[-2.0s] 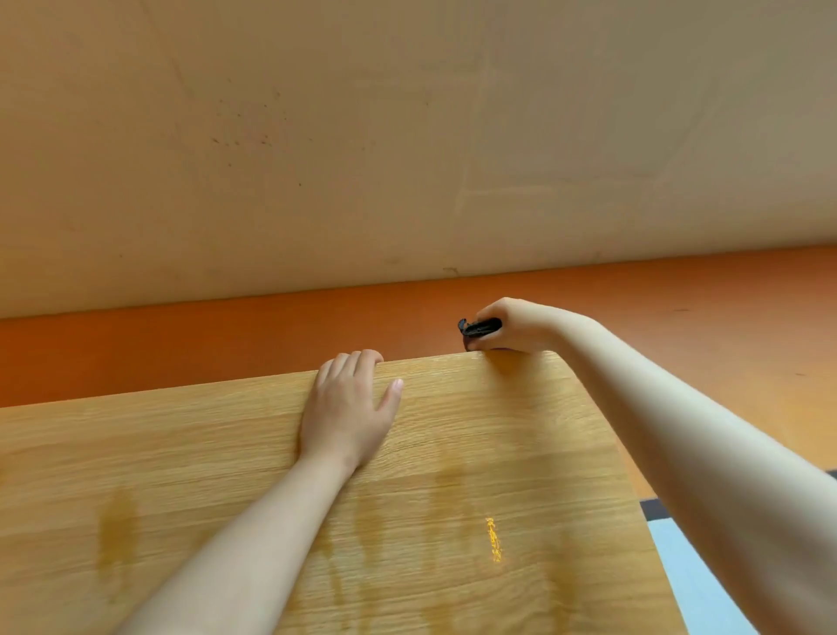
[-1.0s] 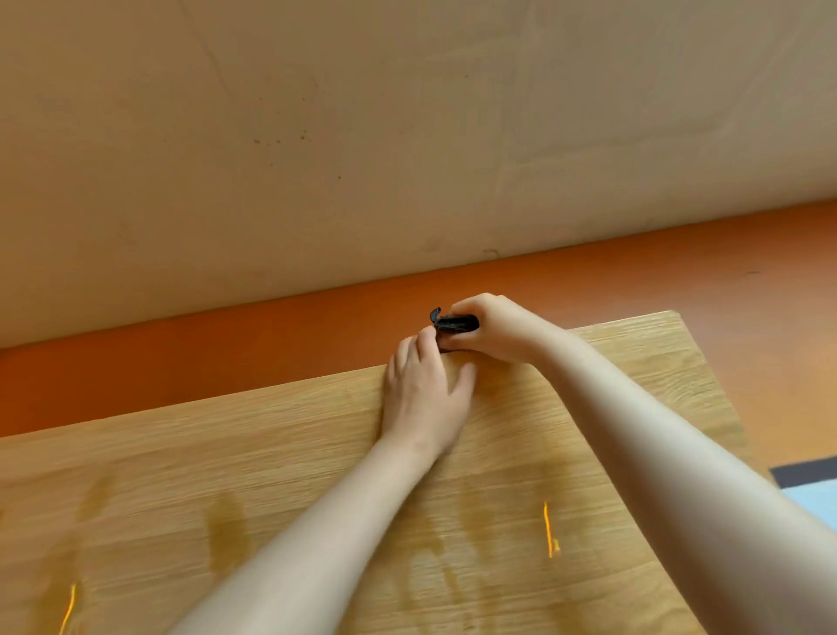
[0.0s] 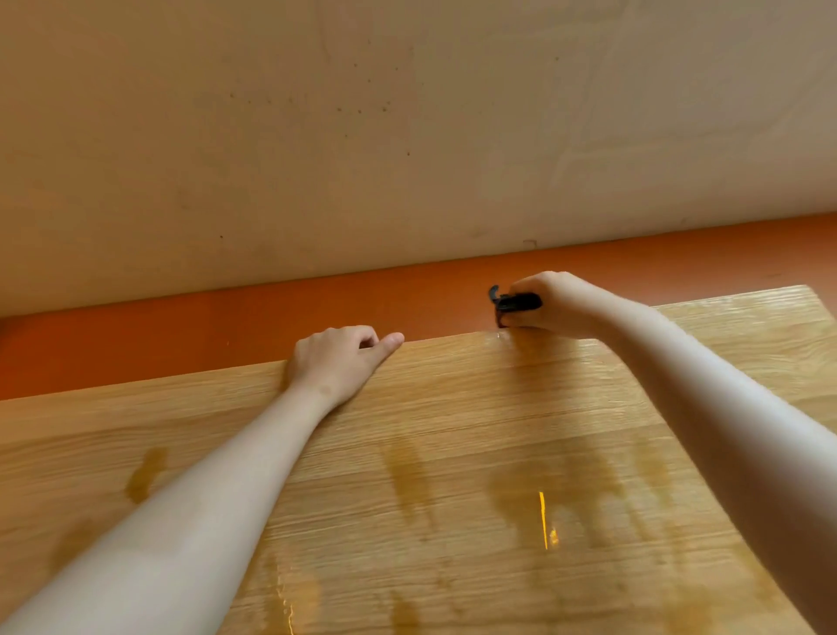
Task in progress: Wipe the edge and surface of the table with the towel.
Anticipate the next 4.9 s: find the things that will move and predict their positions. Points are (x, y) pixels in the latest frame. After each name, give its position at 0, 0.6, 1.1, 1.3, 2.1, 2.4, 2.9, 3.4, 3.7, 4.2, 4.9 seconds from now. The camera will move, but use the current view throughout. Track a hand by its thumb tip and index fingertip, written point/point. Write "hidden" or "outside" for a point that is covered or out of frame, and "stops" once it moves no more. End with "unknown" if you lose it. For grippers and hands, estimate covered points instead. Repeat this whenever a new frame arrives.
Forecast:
purple and black towel: (514, 306) (486, 309) (477, 311) (501, 309) (309, 338) (177, 357) (214, 351) (106, 365) outside (21, 379) outside
left hand: (400, 332)/(376, 356) (395, 326)/(367, 359) (388, 323)/(364, 355) (386, 320)/(362, 359) (115, 383)/(116, 387) (112, 389)/(109, 406) (114, 389)/(118, 398) outside outside outside outside
right hand: (503, 322)/(511, 318) (472, 313)/(478, 321) (465, 319)/(463, 319) (489, 316)/(489, 317) (294, 346)/(303, 343) (158, 367)/(170, 356) (197, 365)/(205, 352) (87, 376)/(103, 370) outside outside/(25, 386) outside

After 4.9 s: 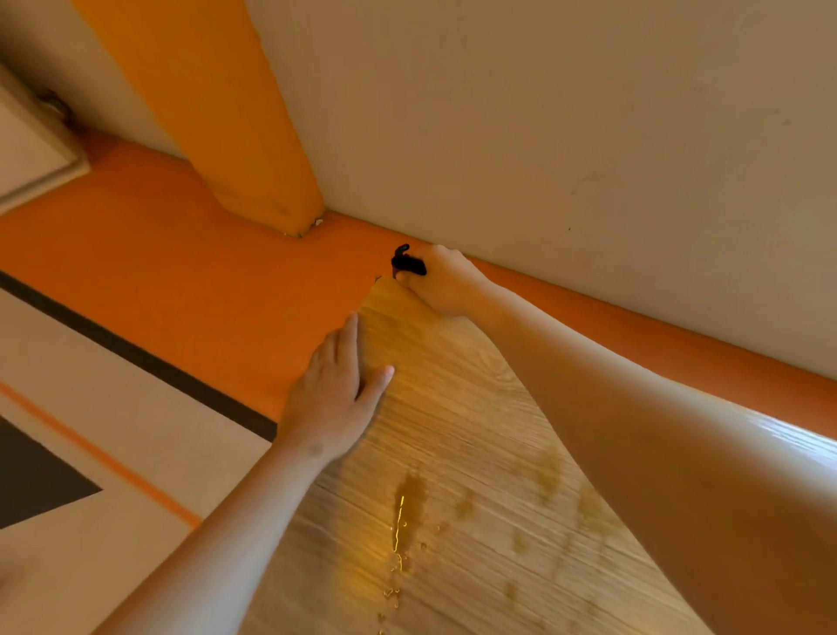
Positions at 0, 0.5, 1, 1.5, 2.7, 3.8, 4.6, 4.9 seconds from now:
purple and black towel: (408, 264) (403, 258) (496, 380) (375, 353) (386, 277) (417, 330) (329, 410) (344, 411)
left hand: (393, 366)/(353, 306) (392, 363)/(353, 309) (514, 404)/(461, 321) (373, 373)/(364, 350) (400, 279)/(384, 269) (431, 330)/(413, 324) (346, 403)/(324, 410) (360, 406)/(340, 410)
right hand: (398, 271)/(399, 266) (394, 240)/(391, 246) (488, 403)/(481, 366) (481, 343)/(483, 302) (482, 333)/(491, 315) stops

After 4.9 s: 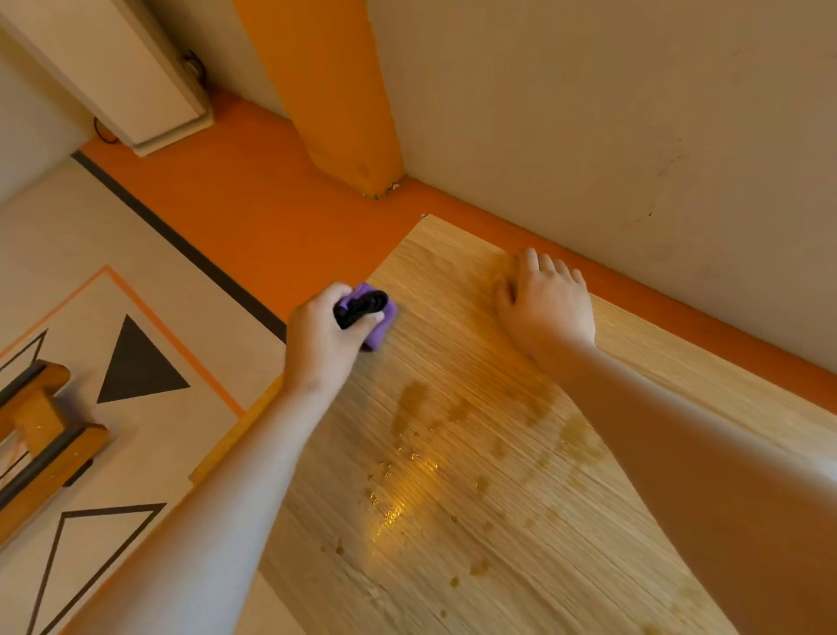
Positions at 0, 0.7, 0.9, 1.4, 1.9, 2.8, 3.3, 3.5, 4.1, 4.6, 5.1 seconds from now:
purple and black towel: (368, 314) (327, 357) (407, 431) (356, 467) (331, 480) (240, 475) (196, 498) (256, 563) outside (267, 558) (377, 436)
left hand: (381, 313)/(364, 312) (344, 355)/(331, 350) (421, 441)/(416, 419) (370, 475)/(364, 448) (332, 496)/(330, 460) (255, 480)/(246, 461) (215, 498)/(201, 489) (269, 567)/(256, 558) (256, 618)/(269, 608) (202, 518)/(198, 509) (217, 441)/(234, 449)
right hand: (503, 275)/(521, 260) (506, 275)/(522, 266) (504, 276)/(522, 266) (503, 275)/(522, 262) (504, 276)/(524, 261) (503, 276)/(524, 258) (505, 279)/(524, 259) (513, 280)/(527, 253) outside/(253, 587) (232, 575)/(273, 519) (368, 444)/(381, 414)

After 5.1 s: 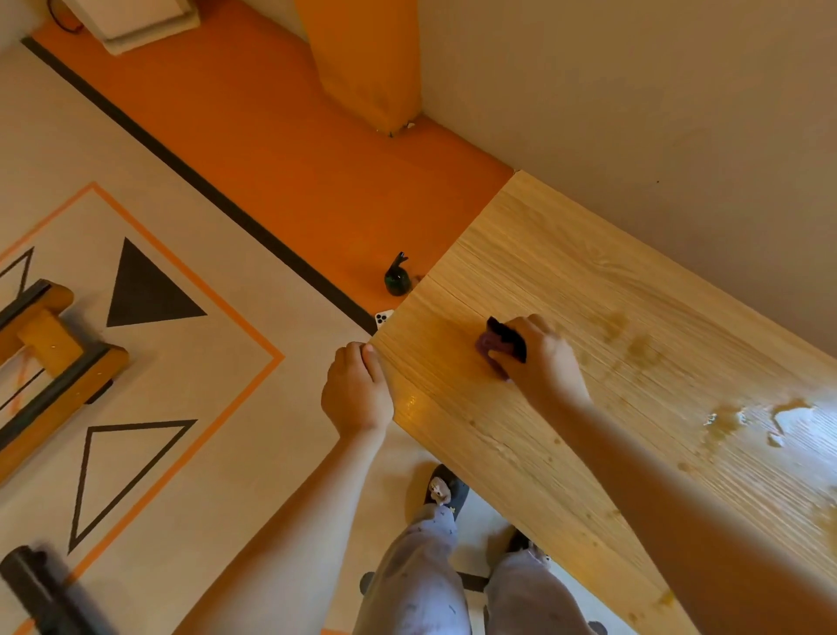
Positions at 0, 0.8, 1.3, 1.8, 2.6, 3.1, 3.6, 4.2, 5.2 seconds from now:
purple and black towel: (501, 344) (465, 398) (565, 279) (529, 312) (749, 286) (581, 243) (702, 325) (718, 373) (643, 396)
left hand: (362, 346)/(364, 355) (363, 346)/(364, 352) (427, 310)/(418, 291) (444, 299)/(430, 281) stops
right hand: (495, 349)/(502, 329) (457, 400)/(465, 381) (567, 279)/(570, 265) (521, 316)/(530, 303) (750, 281)/(762, 289) (579, 240)/(595, 245) (692, 324)/(709, 329) (706, 368)/(722, 377) (631, 397)/(646, 404)

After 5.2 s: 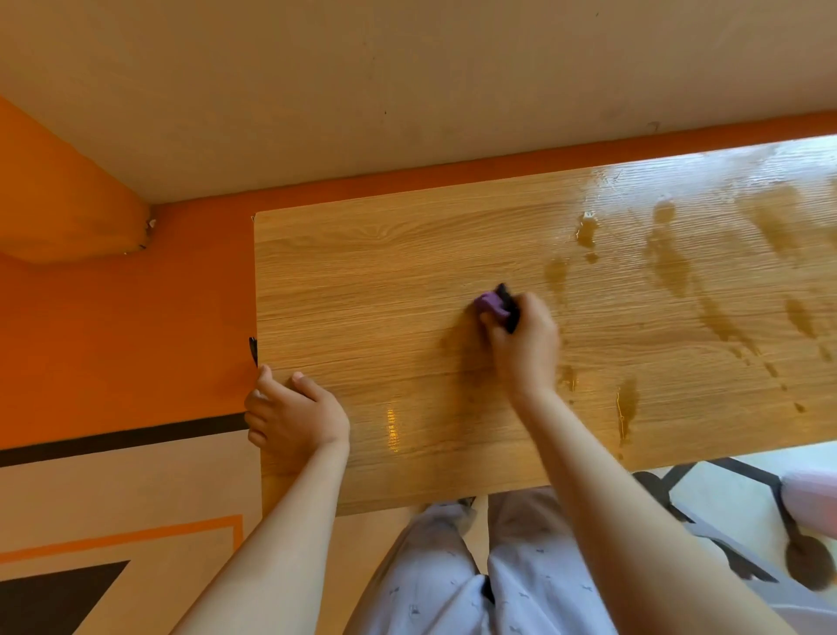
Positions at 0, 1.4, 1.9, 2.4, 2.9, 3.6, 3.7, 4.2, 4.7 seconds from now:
purple and black towel: (496, 309) (546, 381) (393, 449) (498, 443) (466, 471) (518, 462) (532, 463) (579, 441) (547, 251)
left hand: (294, 378)/(268, 373) (293, 379)/(269, 374) (292, 380)/(269, 374) (293, 380)/(267, 374) (291, 379)/(268, 373) (296, 377)/(265, 372) (318, 378)/(274, 368) (481, 355)/(451, 329) (483, 351)/(451, 326)
right hand: (489, 317)/(503, 312) (534, 383)/(554, 380) (385, 455)/(407, 444) (484, 446)/(506, 450) (456, 479)/(479, 478) (511, 469)/(528, 462) (524, 473)/(538, 458) (576, 449)/(574, 425) (546, 258)/(545, 241)

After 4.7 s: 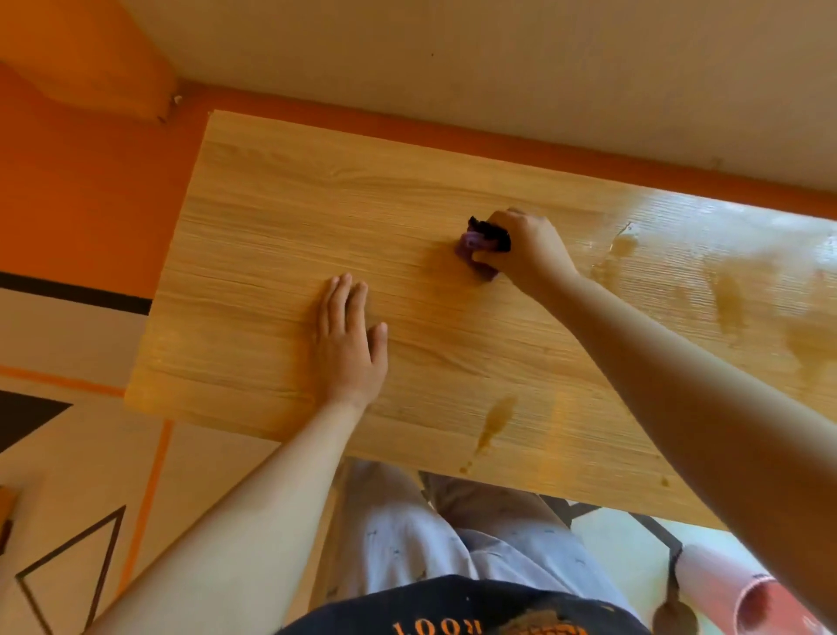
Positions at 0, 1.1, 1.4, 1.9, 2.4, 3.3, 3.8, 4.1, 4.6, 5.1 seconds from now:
purple and black towel: (483, 245) (502, 152) (537, 167) (593, 190) (611, 229) (672, 276) (471, 294) (628, 322) (453, 343) (566, 388)
left hand: (380, 320)/(362, 286) (379, 319)/(360, 287) (381, 320)/(362, 288) (381, 319)/(362, 286) (381, 319)/(362, 286) (381, 318)/(360, 284) (381, 320)/(360, 285) (380, 319)/(360, 285) (381, 323)/(362, 285) (329, 365)/(328, 327)
right hand: (478, 251)/(485, 234) (497, 155)/(506, 134) (533, 168)/(547, 153) (584, 193)/(603, 181) (603, 229)/(616, 233) (667, 275)/(682, 274) (464, 295)/(483, 299) (621, 323)/(635, 325) (447, 347)/(464, 347) (561, 387)/(570, 385)

